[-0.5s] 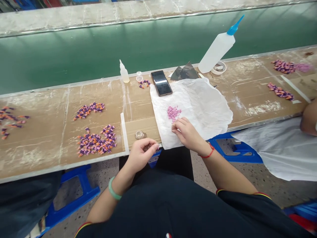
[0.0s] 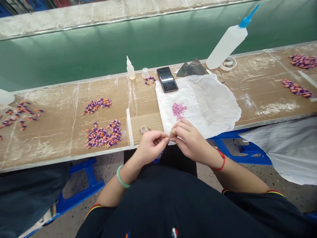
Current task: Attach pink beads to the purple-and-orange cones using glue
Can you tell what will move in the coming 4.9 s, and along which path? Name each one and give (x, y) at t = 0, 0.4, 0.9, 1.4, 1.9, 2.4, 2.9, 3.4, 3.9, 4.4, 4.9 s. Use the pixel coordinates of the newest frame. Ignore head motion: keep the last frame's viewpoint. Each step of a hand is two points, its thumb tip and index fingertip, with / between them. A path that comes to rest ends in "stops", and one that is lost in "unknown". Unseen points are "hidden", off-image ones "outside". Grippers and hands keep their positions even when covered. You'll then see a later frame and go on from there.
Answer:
purple-and-orange cone: (168, 139) (167, 142) (165, 145) (162, 144) (152, 141) (134, 142) (131, 142) (130, 142) (135, 149) (136, 152) (135, 152)
small pink bead: (170, 138) (169, 141) hidden hidden hidden hidden hidden (138, 139) (140, 148) (141, 151) hidden
left hand: (169, 139)/(169, 144) (167, 144)/(166, 148) (169, 144)/(162, 148) (160, 144)/(159, 150) (151, 140)/(151, 144) (136, 143)/(134, 143) (134, 144)/(132, 144) (130, 145)/(129, 144) (135, 154)/(131, 151) (136, 157)/(133, 155) (136, 157)/(133, 156)
right hand: (171, 135)/(174, 143) (172, 140)/(174, 146) (171, 145)/(168, 148) (167, 144)/(169, 148) (160, 141)/(162, 143) (147, 130)/(152, 128) (145, 130)/(149, 129) (137, 140)/(142, 140) (143, 148)/(145, 153) (144, 150)/(146, 156) (142, 152)/(149, 158)

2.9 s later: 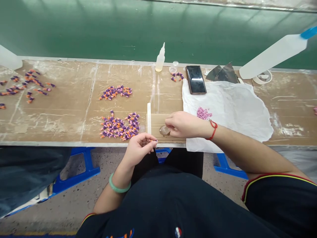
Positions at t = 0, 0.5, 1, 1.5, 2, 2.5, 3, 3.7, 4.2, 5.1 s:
purple-and-orange cone: (156, 141) (166, 143) (178, 154) (181, 159) (182, 159) (178, 156) (118, 120) hidden hidden hidden
purple-and-orange cone: hidden hidden hidden hidden hidden hidden hidden hidden (161, 124) (189, 148)
small pink bead: hidden (174, 141) (182, 154) (184, 158) hidden hidden hidden hidden hidden hidden
left hand: (161, 144)/(156, 142) (170, 147)/(162, 144) (180, 160)/(172, 155) (183, 165)/(176, 161) (184, 165)/(178, 162) (185, 162)/(174, 158) (116, 119)/(115, 119) (111, 99)/(113, 97) (163, 128)/(159, 127) (196, 149)/(185, 147)
right hand: (169, 129)/(177, 130) (174, 142)/(180, 144) (184, 154)/(188, 160) (187, 157)/(192, 165) (187, 159)/(197, 169) (186, 156)/(193, 167) (203, 134)/(199, 138) (221, 129)/(214, 133) (218, 129)/(214, 129) (213, 128)/(211, 128)

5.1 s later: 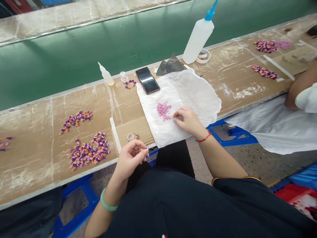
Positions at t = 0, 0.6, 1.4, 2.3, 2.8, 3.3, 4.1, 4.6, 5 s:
purple-and-orange cone: (146, 152) (147, 155) (147, 156) (157, 147) (156, 148) (154, 149) (153, 155) (151, 153) (132, 154)
small pink bead: hidden hidden hidden hidden (157, 145) hidden hidden hidden (147, 150)
left hand: (151, 151)/(145, 151) (149, 152)/(144, 155) (149, 151)/(145, 154) (160, 145)/(159, 150) (158, 147)/(157, 151) (158, 148)/(153, 152) (151, 157)/(152, 165) (148, 154)/(149, 161) (133, 154)/(134, 154)
right hand: (175, 119)/(174, 120) (174, 120)/(173, 121) (171, 121)/(171, 123) (162, 140)/(162, 148) (160, 144)/(163, 150) (159, 150)/(158, 153) (158, 154)/(160, 157) (156, 153)/(158, 157) (149, 150)/(152, 153)

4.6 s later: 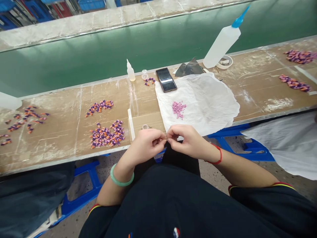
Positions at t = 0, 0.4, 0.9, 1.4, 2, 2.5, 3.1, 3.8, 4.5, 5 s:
purple-and-orange cone: (165, 139) (148, 138) (136, 144) (134, 140) (139, 145) (141, 148) (142, 148) (115, 133) hidden hidden
small pink bead: hidden (162, 136) (152, 131) (144, 127) (144, 143) (145, 147) hidden hidden hidden hidden
left hand: (163, 140)/(163, 146) (150, 138)/(149, 139) (138, 144)/(136, 145) (136, 141)/(134, 141) (141, 149)/(138, 147) (144, 152)/(140, 150) (143, 151)/(140, 150) (116, 132)/(115, 132) (98, 114)/(101, 115) (95, 113)/(98, 111)
right hand: (171, 140)/(172, 143) (164, 137)/(167, 139) (150, 127)/(153, 129) (145, 129)/(149, 130) (145, 144)/(147, 146) (147, 147)/(150, 152) (148, 146)/(153, 152) (168, 117)/(170, 122) (178, 117)/(176, 119) (184, 119)/(182, 121)

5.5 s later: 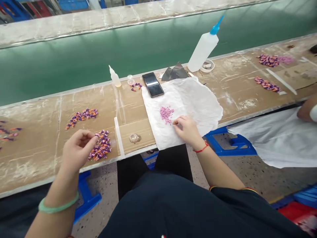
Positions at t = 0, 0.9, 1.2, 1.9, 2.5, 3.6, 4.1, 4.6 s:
purple-and-orange cone: (97, 136) (158, 145) (160, 148) (157, 149) (131, 158) (122, 156) (126, 159) (128, 159)
small pink bead: hidden (166, 136) (162, 146) (159, 147) hidden (126, 152) (129, 157) (132, 157)
left hand: (100, 137)/(94, 140) (161, 146)/(160, 148) (162, 147)/(162, 151) (159, 149)/(157, 153) (133, 158)/(131, 158) (122, 160)/(123, 156) (126, 164)/(126, 159) (128, 164)/(128, 159)
right hand: (175, 125)/(174, 128) (168, 135)/(168, 139) (165, 143)/(164, 150) (161, 147)/(164, 152) (142, 138)/(144, 141) (124, 153)/(132, 154) (131, 157)/(134, 162) (134, 157)/(135, 162)

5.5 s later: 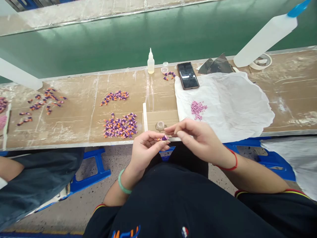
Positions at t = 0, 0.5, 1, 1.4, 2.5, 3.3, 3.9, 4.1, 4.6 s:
purple-and-orange cone: (164, 138) (124, 116) hidden hidden hidden hidden hidden hidden hidden
purple-and-orange cone: hidden hidden hidden (132, 113) (168, 142) (178, 142) (192, 133) (190, 135) (188, 141)
left hand: (168, 141)/(163, 138) (124, 116)/(124, 114) (107, 102)/(106, 103) (133, 114)/(130, 117) (171, 140)/(165, 140) (182, 138)/(178, 142) (195, 134)/(191, 138) (193, 136)/(189, 139) (196, 141)/(183, 144)
right hand: (176, 132)/(175, 137) (196, 117)/(193, 121) (199, 117)/(196, 120) (186, 125)/(181, 123) (207, 124)/(204, 125) (201, 121)/(202, 125) (196, 130)/(198, 138) (196, 132)/(198, 140) (194, 145)/(190, 147)

